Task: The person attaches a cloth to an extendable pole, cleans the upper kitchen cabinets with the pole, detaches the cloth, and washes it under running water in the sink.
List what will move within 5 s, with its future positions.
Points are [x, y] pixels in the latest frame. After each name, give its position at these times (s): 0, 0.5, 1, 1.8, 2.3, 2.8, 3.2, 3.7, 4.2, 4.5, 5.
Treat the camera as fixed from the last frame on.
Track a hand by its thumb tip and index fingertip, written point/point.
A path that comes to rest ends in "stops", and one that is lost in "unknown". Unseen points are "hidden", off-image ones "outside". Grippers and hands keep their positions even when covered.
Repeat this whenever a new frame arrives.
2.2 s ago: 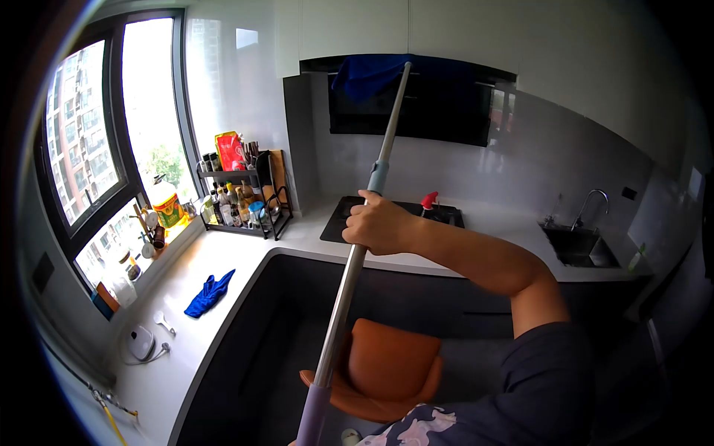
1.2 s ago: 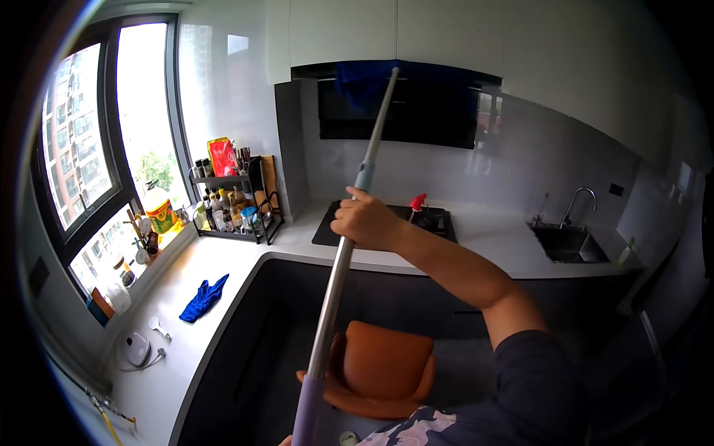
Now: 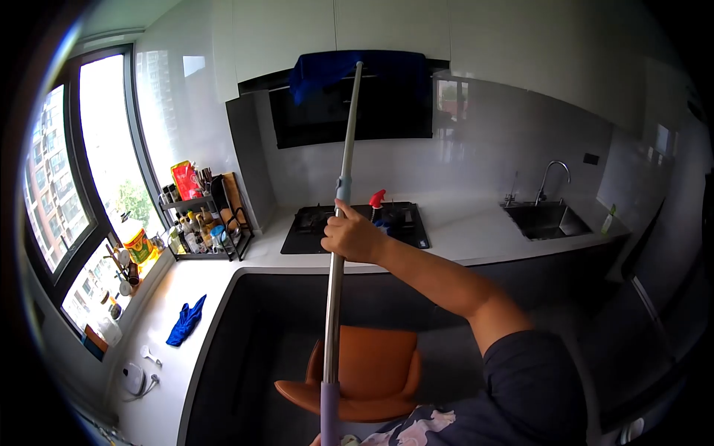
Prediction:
extendable metal pole with lilac grip: [338, 254] [380, 230] [424, 205] [516, 114] [520, 138] [523, 198] [520, 245] [530, 230] [531, 188] [530, 164] [537, 115]
blue microfiber cloth: [359, 69] [421, 44] [481, 29] [539, 15] [533, 29] [527, 68] [521, 98] [543, 87] [546, 63] [547, 48] [559, 21]

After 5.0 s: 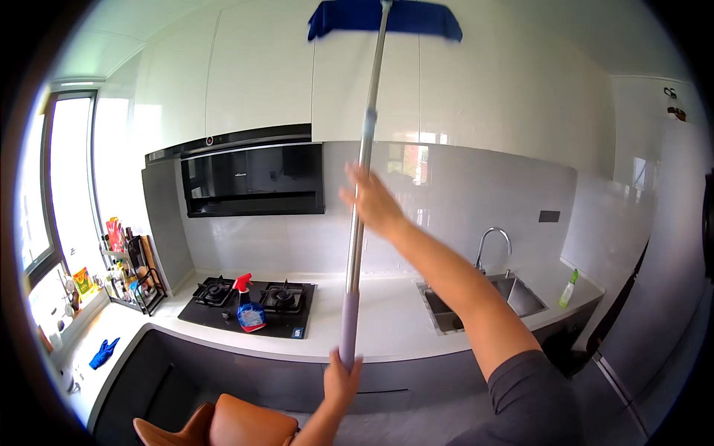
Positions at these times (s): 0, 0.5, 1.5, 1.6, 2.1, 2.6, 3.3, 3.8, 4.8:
extendable metal pole with lilac grip: [363, 184] [323, 148] [336, 144] [326, 147] [272, 162] [258, 149] [260, 152] [232, 155] [230, 144]
blue microfiber cloth: [385, 17] [431, 12] outside outside outside outside outside outside [251, 7]
left hand: [360, 363]/[341, 355] [333, 289]/[317, 286] [341, 356]/[315, 339] [333, 369]/[305, 351] [291, 413]/[263, 395] [264, 358]/[243, 341] [268, 346]/[247, 333] [240, 336]/[224, 323] [234, 289]/[223, 280]
right hand: [351, 203]/[343, 193] [319, 125]/[317, 119] [332, 122]/[334, 119] [322, 123]/[324, 119] [262, 127]/[274, 119] [260, 121]/[265, 116] [251, 132]/[256, 129] [227, 132]/[227, 130] [237, 120]/[236, 117]

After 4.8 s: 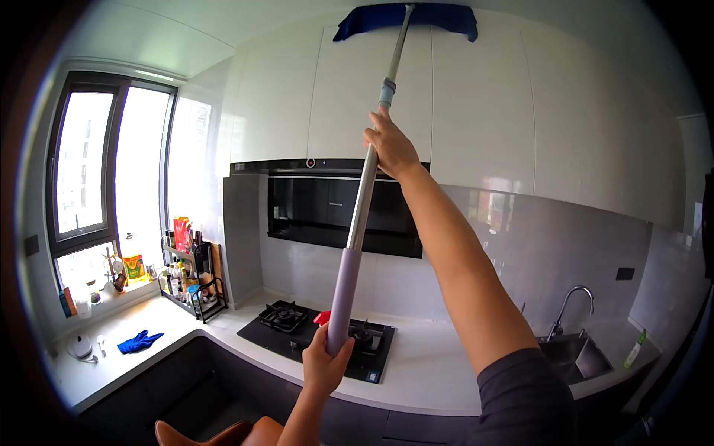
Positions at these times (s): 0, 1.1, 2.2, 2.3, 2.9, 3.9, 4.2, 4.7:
extendable metal pole with lilac grip: [369, 173] [428, 179] [467, 184] [446, 184] [421, 182] [286, 193] [262, 187] [240, 195]
blue microfiber cloth: [407, 18] outside outside outside outside [341, 35] [305, 33] [293, 68]
left hand: [351, 341]/[334, 327] [370, 395]/[350, 371] [404, 387]/[384, 365] [386, 391]/[365, 369] [373, 398]/[354, 376] [290, 355]/[269, 339] [270, 330]/[257, 317] [247, 305]/[237, 296]
right hand: [371, 146]/[371, 142] [428, 140]/[429, 133] [467, 136]/[471, 129] [447, 135]/[450, 126] [422, 135]/[427, 128] [294, 132]/[292, 123] [267, 157]/[266, 155] [239, 167]/[239, 169]

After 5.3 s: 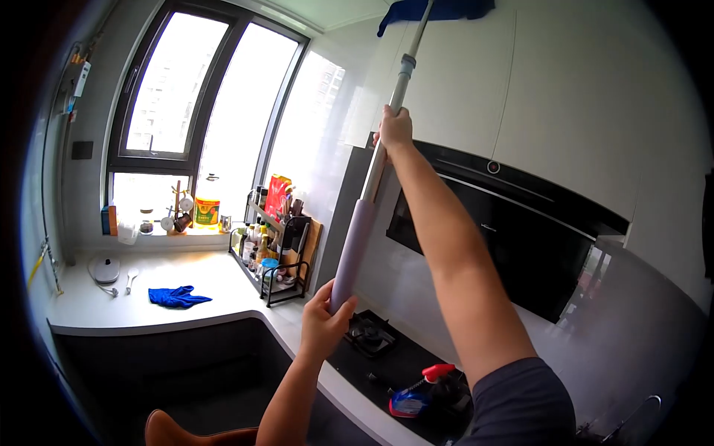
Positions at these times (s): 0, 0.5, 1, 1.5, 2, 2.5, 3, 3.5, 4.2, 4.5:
extendable metal pole with lilac grip: [379, 156] [325, 144] [267, 135] [424, 146] [651, 231] [697, 290] hidden hidden hidden hidden
blue microfiber cloth: [437, 10] outside outside hidden hidden hidden hidden hidden hidden hidden
left hand: [355, 300]/[345, 280] [299, 331]/[286, 300] [268, 413]/[256, 378] outside outside outside unknown
right hand: [385, 105]/[388, 112] [341, 73]/[344, 85] [286, 48]/[294, 61] [407, 53]/[415, 63] [661, 204]/[642, 193] [705, 259]/[696, 259] unknown

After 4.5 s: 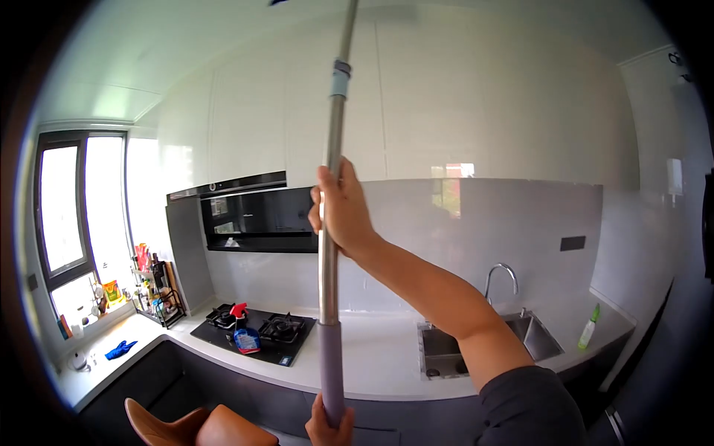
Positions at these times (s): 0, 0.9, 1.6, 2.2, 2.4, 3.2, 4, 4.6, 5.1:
extendable metal pole with lilac grip: [331, 201] [513, 198] [419, 221] [291, 238] [295, 304] [304, 275] [379, 247] [435, 224] [472, 202]
blue microfiber cloth: [278, 2] [486, 46] [391, 80] [321, 117] [304, 127] [268, 108] [369, 74] [448, 63] [558, 76]
left hand: [347, 411]/[324, 392] [497, 356]/[477, 341] [441, 364]/[430, 365] [310, 393]/[302, 392] outside [315, 445]/[306, 441] unknown
right hand: [324, 165]/[321, 170] [511, 163]/[504, 167] [414, 168]/[405, 171] [293, 187]/[289, 187] [281, 322]/[282, 319] [304, 245]/[303, 239] unknown

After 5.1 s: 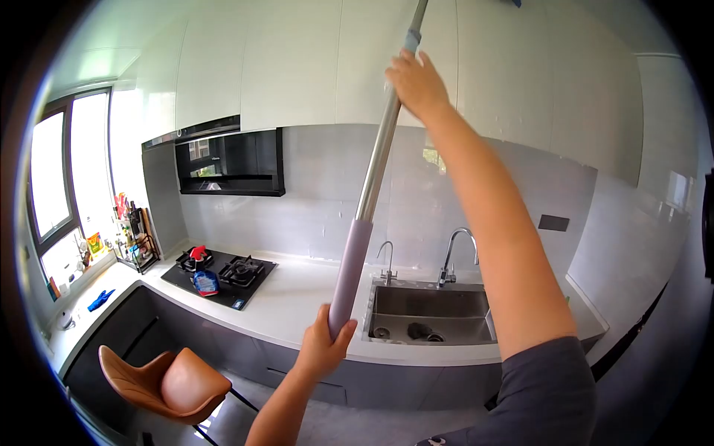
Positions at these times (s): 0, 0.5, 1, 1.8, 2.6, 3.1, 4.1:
extendable metal pole with lilac grip: [380, 151] [397, 181] [415, 216] [358, 386] [531, 189] [509, 121] [547, 155]
blue microfiber cloth: [517, 2] outside outside [416, 192] [582, 30] [617, 47] [605, 68]

